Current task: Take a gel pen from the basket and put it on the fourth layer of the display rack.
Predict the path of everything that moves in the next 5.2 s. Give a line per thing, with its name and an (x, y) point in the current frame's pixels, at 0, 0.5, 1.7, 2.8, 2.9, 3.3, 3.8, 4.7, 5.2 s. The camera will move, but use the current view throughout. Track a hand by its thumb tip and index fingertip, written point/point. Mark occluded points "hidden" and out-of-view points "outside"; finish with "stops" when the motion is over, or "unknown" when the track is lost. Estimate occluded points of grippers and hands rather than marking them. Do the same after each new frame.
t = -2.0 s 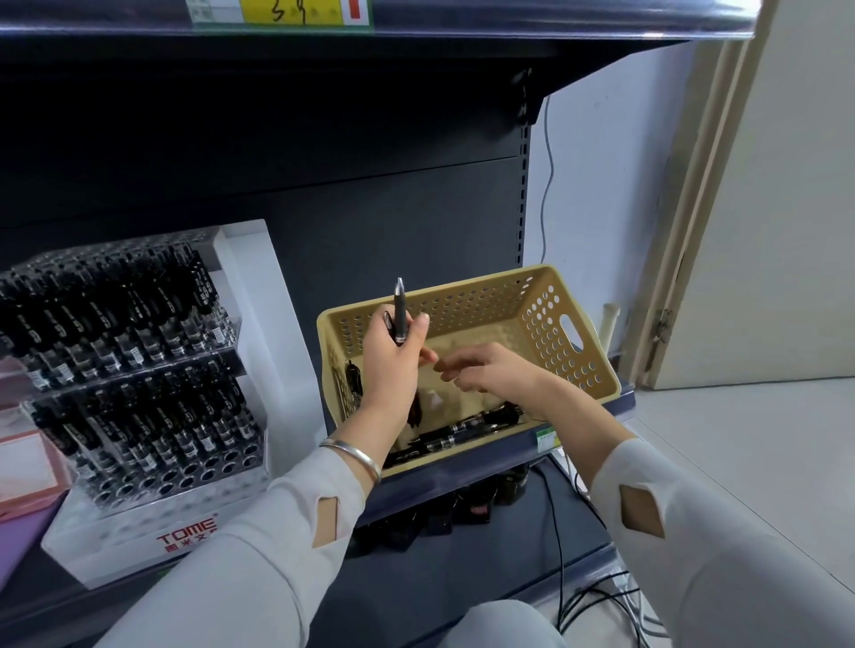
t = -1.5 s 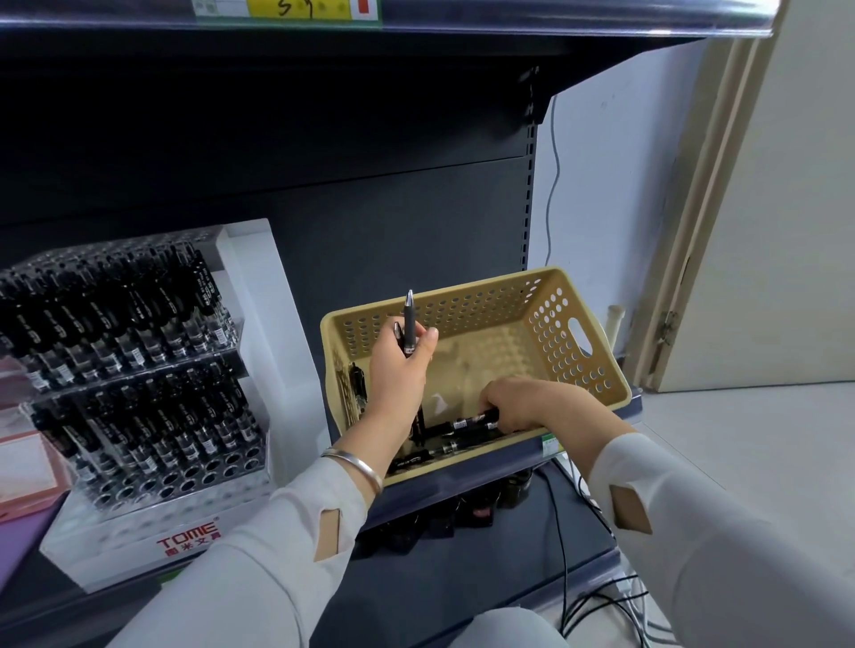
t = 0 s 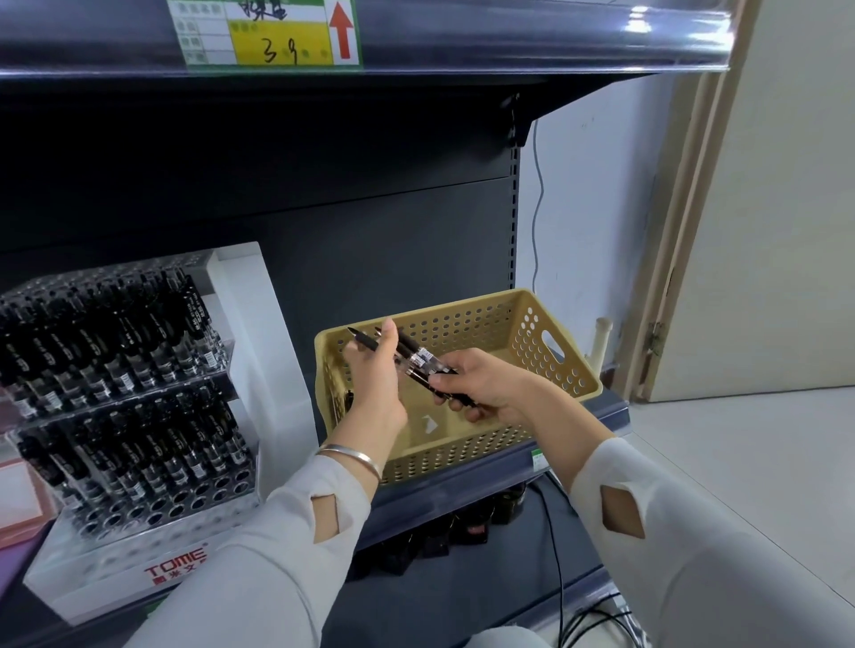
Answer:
yellow perforated plastic basket: (457, 379) (455, 385) (462, 389) (441, 399) stops
bunch of black gel pens: (403, 361) (412, 377) (398, 337) (313, 276) (292, 278) (149, 326) outside outside outside
black gel pen: hidden hidden (436, 455) (416, 303) (400, 299) (260, 336) (55, 414) (39, 449) (48, 474)
left hand: (393, 321)/(376, 329) (406, 364)/(429, 355) (407, 353)/(418, 358) (346, 291)/(340, 298) (328, 296)/(319, 304) (199, 341)/(188, 352) (25, 377)/(12, 407) outside (4, 462)/(40, 470)
right hand: (429, 379)/(423, 380) (427, 394)/(420, 394) (461, 440)/(457, 440) (437, 284)/(444, 274) (430, 277)/(439, 270) (311, 315)/(313, 315) (45, 419)/(73, 414) (7, 383)/(21, 387) (7, 419)/(45, 403)

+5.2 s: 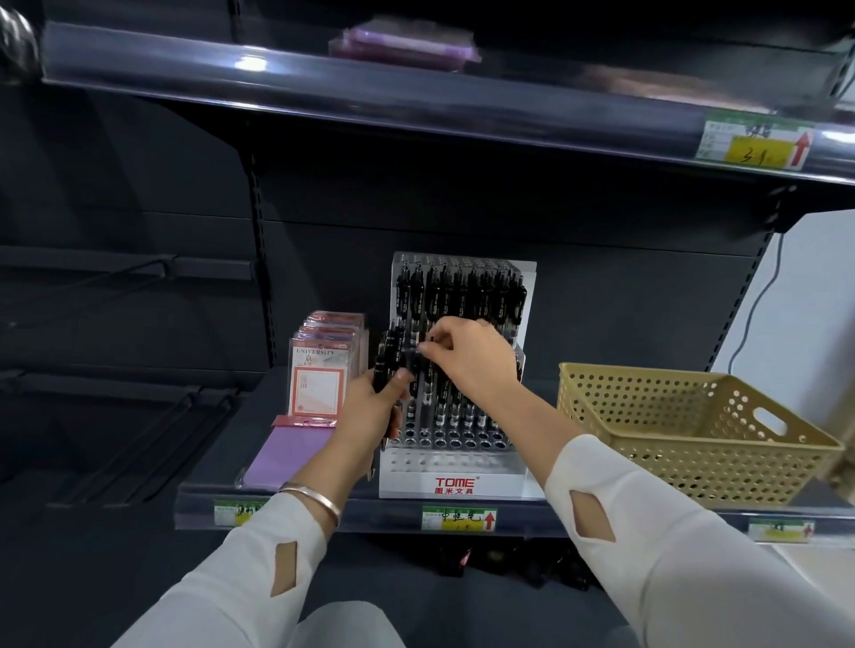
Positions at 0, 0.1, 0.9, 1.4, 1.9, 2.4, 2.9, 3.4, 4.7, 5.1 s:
bunch of black gel pens: (389, 365) (389, 367) (387, 390) (369, 373) (365, 377) (374, 379) (375, 388) (388, 385) hidden hidden
black gel pen: hidden hidden (408, 370) (411, 370) (412, 386) (414, 396) (412, 400) hidden hidden hidden
black gel pen: hidden hidden hidden hidden hidden hidden hidden (403, 369) (399, 394) (399, 397)
black gel pen: hidden hidden hidden hidden hidden hidden hidden hidden (352, 401) (360, 426)
left hand: (404, 368)/(409, 381) (406, 370)/(412, 386) (405, 373)/(408, 386) (386, 366)/(394, 370) (376, 373)/(384, 393) (386, 375)/(386, 378) (390, 381)/(390, 384) (406, 375)/(403, 370) (377, 382)/(362, 386) (360, 379)/(372, 389)
right hand: (420, 341)/(428, 338) (418, 351)/(427, 348) (416, 319)/(412, 320) (419, 313)/(416, 319) (411, 334)/(409, 339) (414, 350)/(415, 357) (411, 357)/(418, 355) (402, 336)/(405, 340) (396, 352)/(397, 353) (397, 356)/(402, 355)

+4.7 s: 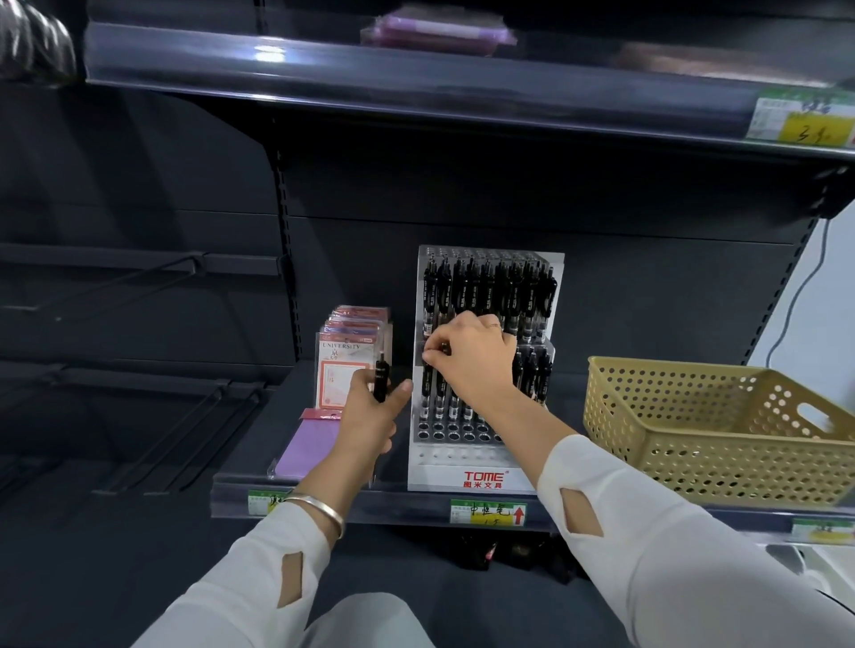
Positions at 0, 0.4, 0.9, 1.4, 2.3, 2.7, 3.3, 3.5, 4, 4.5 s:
black gel pen: (381, 394) (390, 419) (437, 392) (526, 422) (548, 398) (548, 400) (550, 394) (549, 393) hidden hidden
left hand: (405, 376)/(391, 380) (389, 373)/(401, 382) (450, 385)/(447, 383) (533, 401)/(540, 409) (537, 415)/(534, 442) (546, 406)/(534, 414) (519, 354)/(521, 339) (526, 356)/(534, 344) (617, 359)/(621, 349) (709, 410)/(706, 407)
right hand: (424, 346)/(425, 346) (426, 350)/(429, 349) (447, 357)/(438, 356) (544, 353)/(538, 359) (547, 361)/(549, 365) (555, 366)/(554, 368) (543, 344)/(544, 356) (544, 352)/(536, 359) (650, 357)/(628, 366) (742, 405)/(724, 409)

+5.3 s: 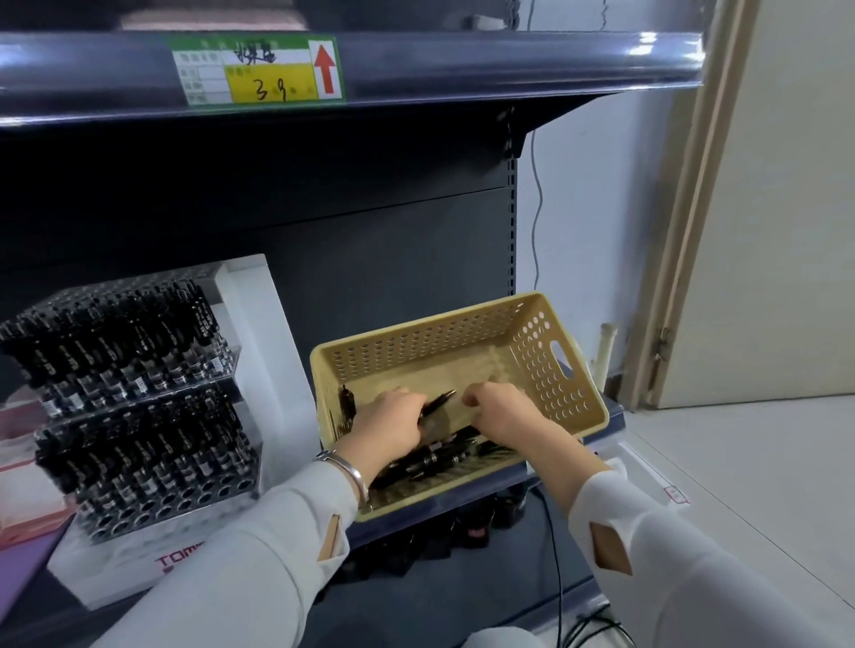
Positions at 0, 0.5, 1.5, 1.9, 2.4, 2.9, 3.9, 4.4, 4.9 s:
yellow perforated plastic basket: (457, 398) (459, 394) (445, 394) (450, 393) (449, 390) (445, 393) (432, 406) stops
bunch of black gel pens: (427, 408) (424, 396) (387, 393) (414, 409) (442, 442) (411, 369) (242, 360) (48, 411) outside
black gel pen: hidden hidden hidden hidden hidden hidden (299, 355) (166, 396) (89, 472)
left hand: (417, 423)/(424, 407) (405, 410)/(414, 402) (379, 421)/(374, 406) (419, 426)/(423, 420) (433, 448)/(427, 441) (428, 362)/(424, 370) (264, 365)/(270, 371) (73, 374)/(79, 371) (2, 401)/(12, 392)
right hand: (484, 410)/(462, 397) (471, 411)/(458, 405) (439, 428)/(431, 422) (455, 418)/(448, 412) (476, 414)/(468, 419) (459, 370)/(452, 379) (339, 281)/(331, 283) (240, 397)/(205, 395) (26, 442)/(37, 431)

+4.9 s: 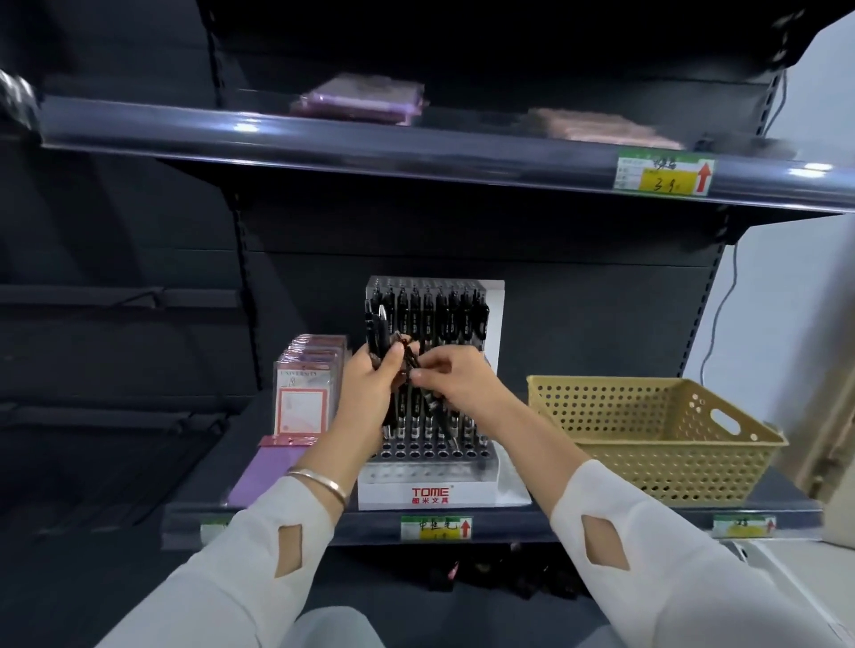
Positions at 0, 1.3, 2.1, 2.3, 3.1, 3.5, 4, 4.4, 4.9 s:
bunch of black gel pens: (382, 354) (430, 391) (429, 408) (432, 406) (397, 393) (408, 401) hidden hidden hidden
black gel pen: (434, 405) (468, 401) hidden hidden hidden hidden hidden hidden hidden
black gel pen: hidden hidden hidden (446, 390) (420, 357) (433, 397) (459, 408) (457, 413) hidden
black gel pen: hidden hidden hidden hidden hidden hidden (408, 408) (410, 413) (425, 428)
left hand: (401, 342)/(408, 338) (446, 396)/(444, 411) (444, 400)/(446, 393) (448, 398)/(454, 395) (408, 362)/(413, 364) (429, 378)/(439, 380) (428, 390)/(439, 394) (414, 381)/(419, 400) (428, 389)/(444, 410)
right hand: (407, 372)/(409, 368) (465, 365)/(464, 370) (458, 349)/(455, 353) (451, 355)/(451, 364) (439, 335)/(422, 335) (444, 336)/(440, 343) (459, 360)/(460, 366) (452, 376)/(459, 380) (425, 359)/(423, 367)

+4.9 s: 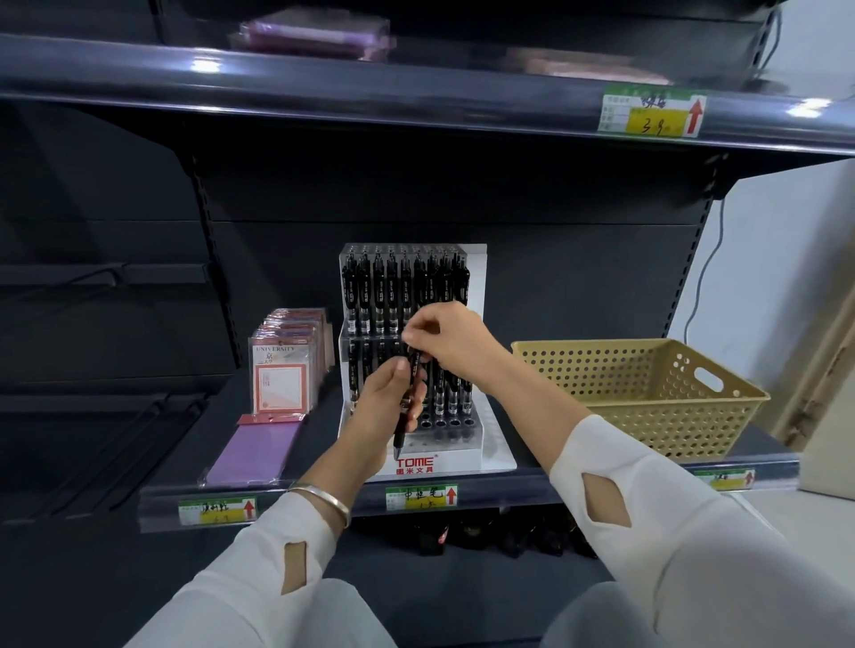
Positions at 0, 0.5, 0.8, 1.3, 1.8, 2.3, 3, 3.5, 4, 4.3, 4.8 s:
black gel pen: (406, 398) (426, 372) (427, 376) (422, 384) (426, 384) (438, 383) hidden hidden hidden hidden hidden
bunch of black gel pens: hidden hidden hidden hidden hidden hidden hidden (618, 444) (641, 447) (648, 449) (640, 392)
left hand: (408, 358)/(426, 379) (396, 376)/(406, 370) (407, 382)/(412, 362) (413, 389)/(417, 388) (421, 387)/(415, 402) (428, 378)/(416, 389) (584, 384)/(582, 386) (614, 410)/(617, 410) (637, 455)/(618, 438) (632, 454)/(620, 449) (630, 400)/(619, 397)
right hand: (403, 327)/(402, 335) (424, 314)/(428, 322) (412, 319)/(417, 323) (406, 342)/(418, 345) (411, 347)/(419, 349) (432, 348)/(441, 352) (647, 379)/(637, 391) (652, 428)/(658, 429) (674, 430)/(648, 421) (691, 433)/(664, 430) (664, 390)/(656, 384)

